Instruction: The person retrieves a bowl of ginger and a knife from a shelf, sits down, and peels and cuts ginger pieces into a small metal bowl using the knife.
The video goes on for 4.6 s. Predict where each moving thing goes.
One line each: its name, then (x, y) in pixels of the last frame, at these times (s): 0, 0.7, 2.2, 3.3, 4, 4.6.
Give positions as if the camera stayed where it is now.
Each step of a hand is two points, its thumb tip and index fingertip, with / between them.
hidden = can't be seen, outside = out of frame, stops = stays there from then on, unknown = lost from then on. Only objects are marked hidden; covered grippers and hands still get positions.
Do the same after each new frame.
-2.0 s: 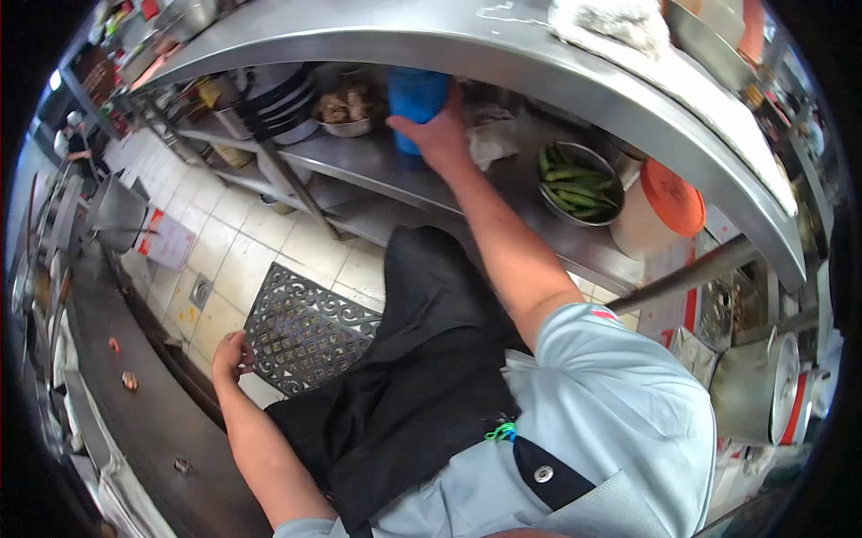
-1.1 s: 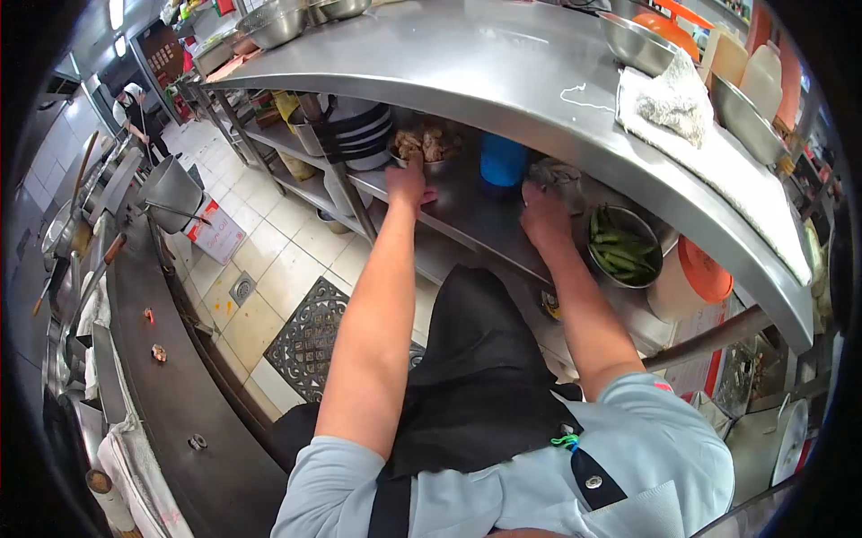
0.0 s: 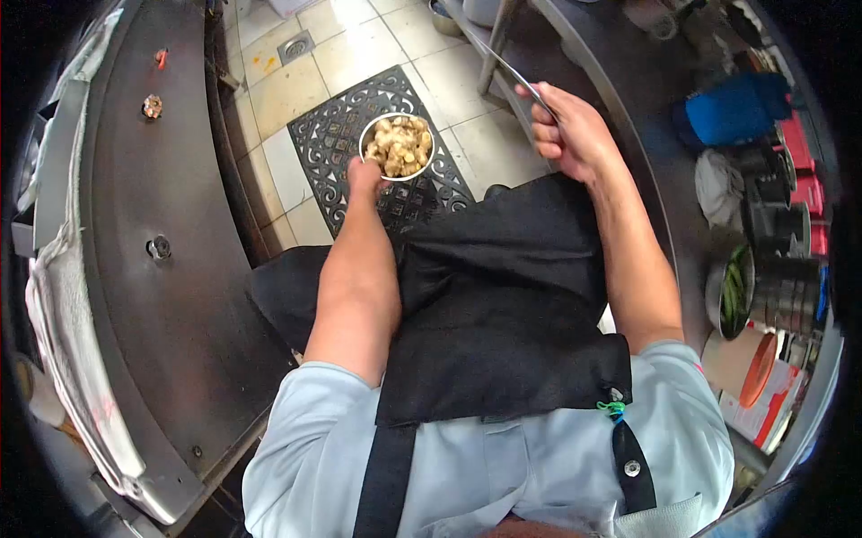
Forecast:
metal bowl of ginger: (397, 147) (404, 177) (404, 184) stops
small kitchen knife: (521, 81) (462, 90) (382, 111) (365, 140) (368, 142) (385, 116)
piece of ginger root: hidden hidden (348, 119) (364, 122) (366, 130) (358, 137)
left hand: (373, 161)/(374, 154) (371, 188)/(357, 185) (346, 118)/(351, 108) (343, 114)/(362, 105) (348, 130)/(363, 119) (343, 123)/(365, 122)
right hand: (543, 93)/(523, 95) (462, 96)/(457, 98) (395, 126)/(388, 122) (380, 151)/(376, 144) (381, 146)/(376, 139) (401, 126)/(403, 127)

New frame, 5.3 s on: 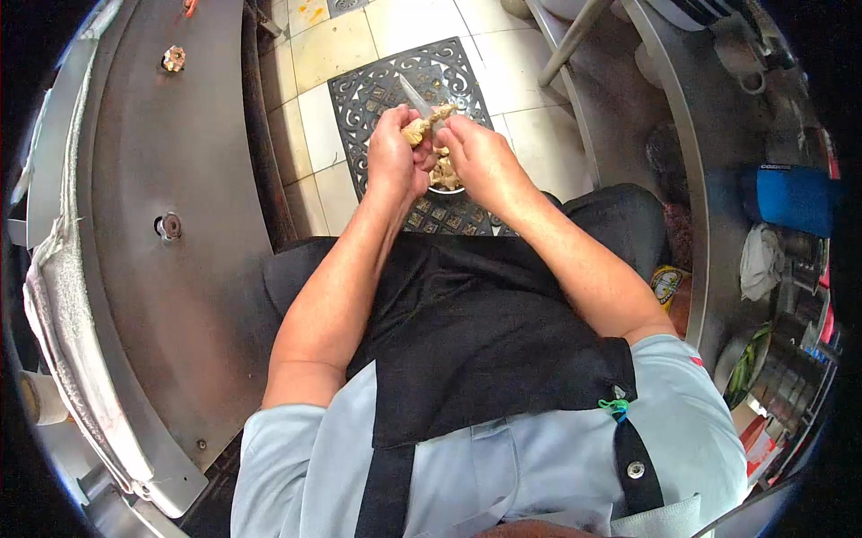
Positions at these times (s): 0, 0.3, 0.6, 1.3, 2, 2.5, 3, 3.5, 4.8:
small kitchen knife: (424, 108) (419, 114) (420, 111) (443, 101) (449, 116) outside hidden hidden hidden
piece of ginger root: (424, 124) (431, 126) (426, 126) (423, 137) (443, 163) (443, 144) (432, 135) (436, 82) (445, 66)
left hand: (402, 108)/(421, 117) (411, 115)/(439, 114) (394, 106)/(422, 112) (411, 118)/(427, 122) (434, 116)/(467, 117) (456, 127)/(454, 121) (449, 123)/(445, 123) (454, 88)/(449, 86) (454, 78)/(449, 74)
right hand: (442, 135)/(449, 140) (436, 140)/(437, 155) (438, 133)/(444, 138) (443, 117)/(448, 124) (445, 163)/(465, 143) (532, 60)/(525, 55) unknown

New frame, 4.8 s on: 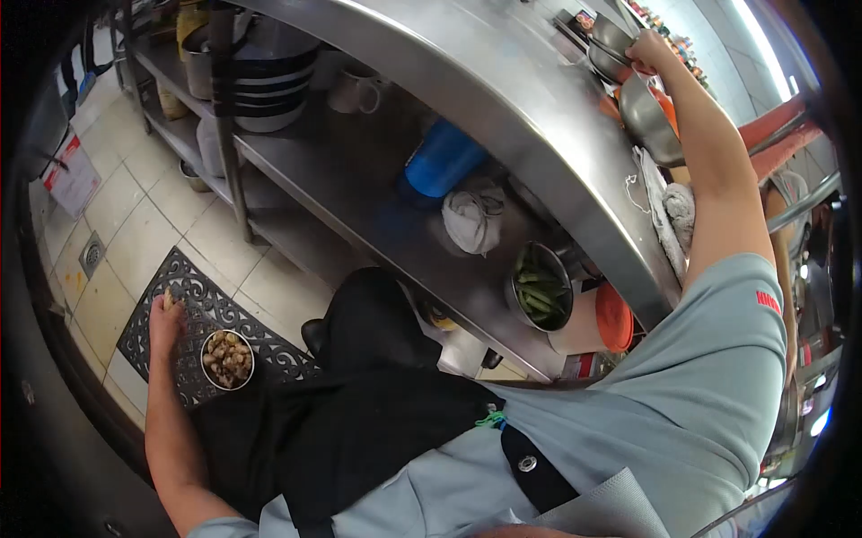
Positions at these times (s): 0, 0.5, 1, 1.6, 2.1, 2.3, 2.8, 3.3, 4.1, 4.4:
metal bowl of ginger: (228, 359) (228, 359) (228, 359) (216, 360) (194, 356) (190, 359) (182, 376) stops
small kitchen knife: hidden hidden hidden (255, 323) (250, 348) (232, 330) (223, 331) (209, 355) (204, 385) (205, 384)
piece of ginger root: (168, 299) (150, 301) (172, 381) (216, 391) (202, 387) (203, 383) (206, 380) (200, 379) (205, 373) (208, 373)
small empty steel bowl: (610, 54) (435, 90) (126, 313) (249, 331) (255, 372) (247, 379) stops
left hand: (179, 304)/(175, 303) (160, 305)/(156, 306) (181, 380)/(185, 384) (224, 384)/(226, 385) (206, 378)/(210, 381) (214, 378)/(215, 384) (214, 376)/(215, 376) (201, 390)/(197, 378) (212, 381)/(216, 373) (216, 383)/(219, 374)
right hand: (628, 53)/(637, 56) outside (157, 250)/(155, 235) (279, 327)/(279, 325) (272, 350)/(273, 354) (257, 336)/(261, 337) (235, 344)/(239, 343) (220, 354)/(217, 362) (219, 384)/(209, 357) (218, 384)/(211, 362)

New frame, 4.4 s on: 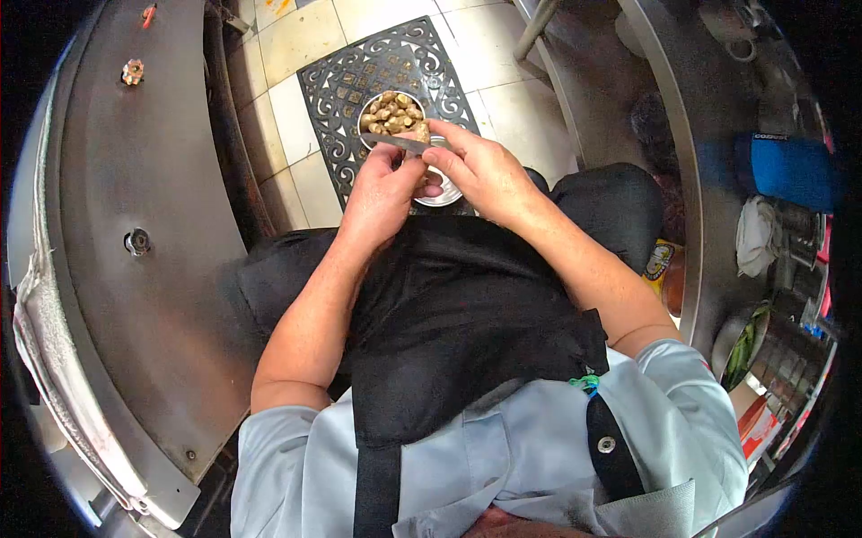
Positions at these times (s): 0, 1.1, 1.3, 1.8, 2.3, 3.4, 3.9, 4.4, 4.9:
small kitchen knife: (408, 145) (469, 113) (483, 109) (478, 97) (439, 101) (409, 146) (418, 146) (427, 144) (425, 148)
piece of ginger root: (419, 137) (437, 212) (433, 202) (427, 166) (411, 126) (418, 160) (424, 150) stops
small empty steel bowl: (436, 179) (436, 179) (439, 169) (435, 136) (428, 149) stops
left hand: (423, 154)/(430, 147) (430, 223)/(431, 221) (440, 195)/(438, 197) (427, 156)/(425, 161) (417, 127)/(413, 117) (423, 161)/(424, 151) (431, 172)/(434, 165) (430, 168)/(425, 161) (436, 170)/(438, 162)
right hand: (429, 156)/(434, 128) (466, 125)/(475, 105) (482, 121)/(490, 102) (485, 113)/(486, 96) (448, 119)/(441, 107) (432, 159)/(419, 146) (438, 161)/(427, 141) (431, 152)/(420, 135) (436, 155)/(426, 143)

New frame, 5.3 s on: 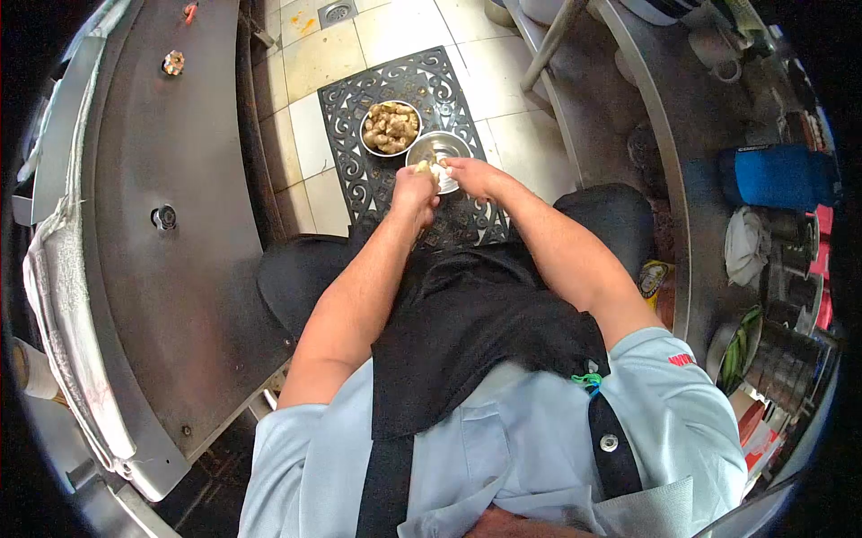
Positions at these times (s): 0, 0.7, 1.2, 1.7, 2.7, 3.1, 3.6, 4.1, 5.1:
small kitchen knife: (438, 156) (435, 123) (416, 132) (416, 135) (416, 140) (420, 136) (411, 149) (434, 147) (416, 147)
piece of ginger root: (423, 168) (416, 127) (414, 124) (413, 133) (419, 146) (416, 138) (417, 149) (425, 154) (422, 139)
left hand: (434, 176)/(435, 170) (400, 122)/(412, 115) (398, 115)/(412, 111) (396, 122)/(405, 113) (401, 127)/(418, 120) (397, 124)/(414, 108) (405, 133)/(418, 130) (410, 138)/(423, 138) (410, 131)/(420, 133)
right hand: (447, 173)/(440, 163) (440, 136)/(436, 121) (429, 143)/(432, 118) (432, 144)/(424, 125) (437, 153)/(429, 127) (432, 150)/(423, 133) (433, 160)/(421, 136) (441, 160)/(432, 145) (432, 159)/(434, 120)

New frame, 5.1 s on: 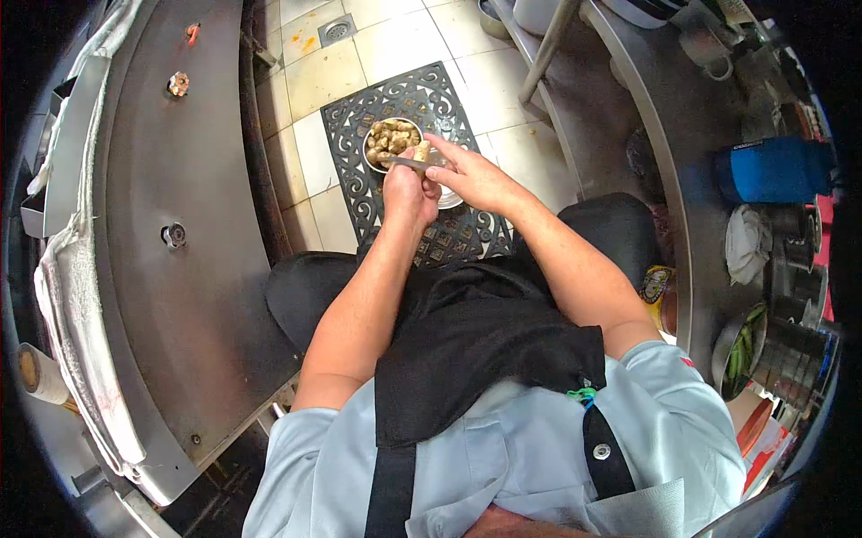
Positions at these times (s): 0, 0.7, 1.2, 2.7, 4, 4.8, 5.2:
small kitchen knife: (416, 164) (419, 153) (428, 148) (415, 155) (413, 161) (419, 154) (426, 159)
right hand: (431, 175)/(433, 137) (439, 165)/(429, 145) (442, 162)/(433, 148) (431, 167)/(426, 159) (430, 172)/(428, 144) (431, 166)/(424, 151) (433, 169)/(425, 155)

